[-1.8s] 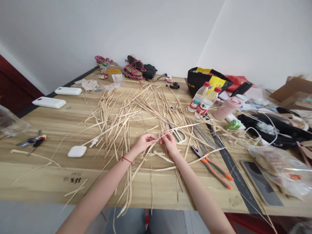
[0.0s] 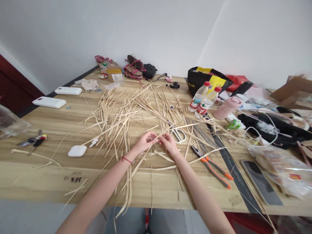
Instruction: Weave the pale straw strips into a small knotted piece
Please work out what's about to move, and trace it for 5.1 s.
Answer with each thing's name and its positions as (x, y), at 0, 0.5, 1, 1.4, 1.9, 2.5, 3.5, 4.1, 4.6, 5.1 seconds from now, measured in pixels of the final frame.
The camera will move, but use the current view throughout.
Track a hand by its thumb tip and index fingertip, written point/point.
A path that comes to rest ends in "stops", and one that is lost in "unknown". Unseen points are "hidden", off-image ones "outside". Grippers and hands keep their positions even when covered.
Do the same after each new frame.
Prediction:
right hand: (159, 137)/(160, 138) (161, 135)/(162, 137) (162, 134)/(162, 135) (163, 134)/(163, 135) (165, 133)/(166, 135) (166, 133)/(166, 134) (162, 134)/(162, 136) (164, 134)/(163, 134) (165, 133)/(165, 134) (167, 132)/(166, 134)

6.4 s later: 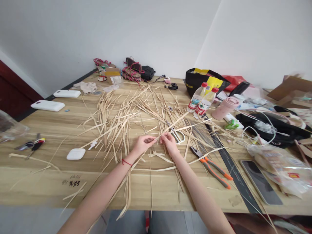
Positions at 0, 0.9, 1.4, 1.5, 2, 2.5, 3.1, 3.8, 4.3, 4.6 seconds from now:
long pale straw strip: (159, 137) (161, 137) (161, 137) (161, 137) (162, 140) (161, 139) (160, 140) (159, 142) (157, 139) (150, 136)
left hand: (157, 142)/(157, 139) (156, 142)/(158, 140) (156, 142)/(160, 139) (157, 142)/(160, 140) (157, 144)/(160, 146) (155, 143)/(159, 135) (153, 146)/(160, 142) (154, 144)/(158, 144) (155, 139)/(153, 139) (152, 136)/(150, 137)

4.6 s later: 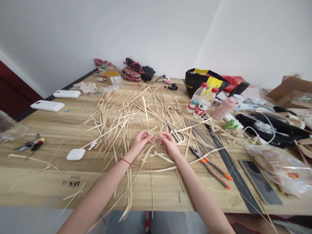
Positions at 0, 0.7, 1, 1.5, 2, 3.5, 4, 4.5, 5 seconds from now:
long pale straw strip: (150, 136) (154, 139) (154, 139) (156, 139) (157, 139) (161, 137) (161, 136) (158, 137) (158, 140)
left hand: (152, 136)/(150, 137) (154, 139)/(155, 134) (155, 141)/(154, 133) (156, 143)/(154, 136) (157, 144)/(156, 140) (157, 142)/(156, 137) (157, 143)/(157, 137) (155, 140)/(152, 135) (156, 142)/(154, 137)
right hand: (161, 136)/(160, 136) (156, 142)/(156, 140) (157, 142)/(156, 138) (160, 138)/(159, 137) (160, 139)/(160, 137) (163, 136)/(163, 134) (164, 135)/(164, 133) (160, 137)/(159, 135) (158, 138)/(158, 138)

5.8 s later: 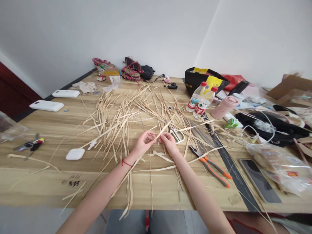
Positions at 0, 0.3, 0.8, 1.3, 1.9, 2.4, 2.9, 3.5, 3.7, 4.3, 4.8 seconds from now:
long pale straw strip: (158, 136) (158, 136) (158, 140) (158, 140) (156, 138) (157, 137) (157, 138) (159, 138) (157, 139) (158, 139) (162, 145)
left hand: (156, 141)/(154, 135) (155, 140)/(152, 134) (156, 141)/(154, 137) (155, 141)/(152, 137) (155, 140)/(152, 135) (155, 141)/(153, 136) (156, 143)/(154, 138) (156, 142)/(153, 137) (155, 142)/(153, 137) (154, 142)/(156, 143) (157, 147)/(160, 149)

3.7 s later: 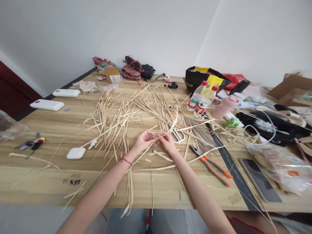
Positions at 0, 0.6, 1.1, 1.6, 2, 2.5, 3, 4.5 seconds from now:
long pale straw strip: (157, 138) (158, 138) (163, 144) (169, 150) (170, 142) (167, 130) (162, 122) (162, 129)
left hand: (156, 141)/(153, 136) (155, 142)/(156, 142) (158, 147)/(161, 148) (162, 154)/(168, 154) (151, 142)/(161, 137) (140, 136)/(147, 125) (133, 128)/(128, 120) (127, 128)/(132, 126)
right hand: (158, 136)/(159, 137) (160, 135)/(161, 137) (164, 133)/(163, 135) (168, 130)/(167, 132) (172, 129)/(171, 131) (172, 129)/(172, 131) (188, 125)/(186, 128) (171, 134)/(172, 134)

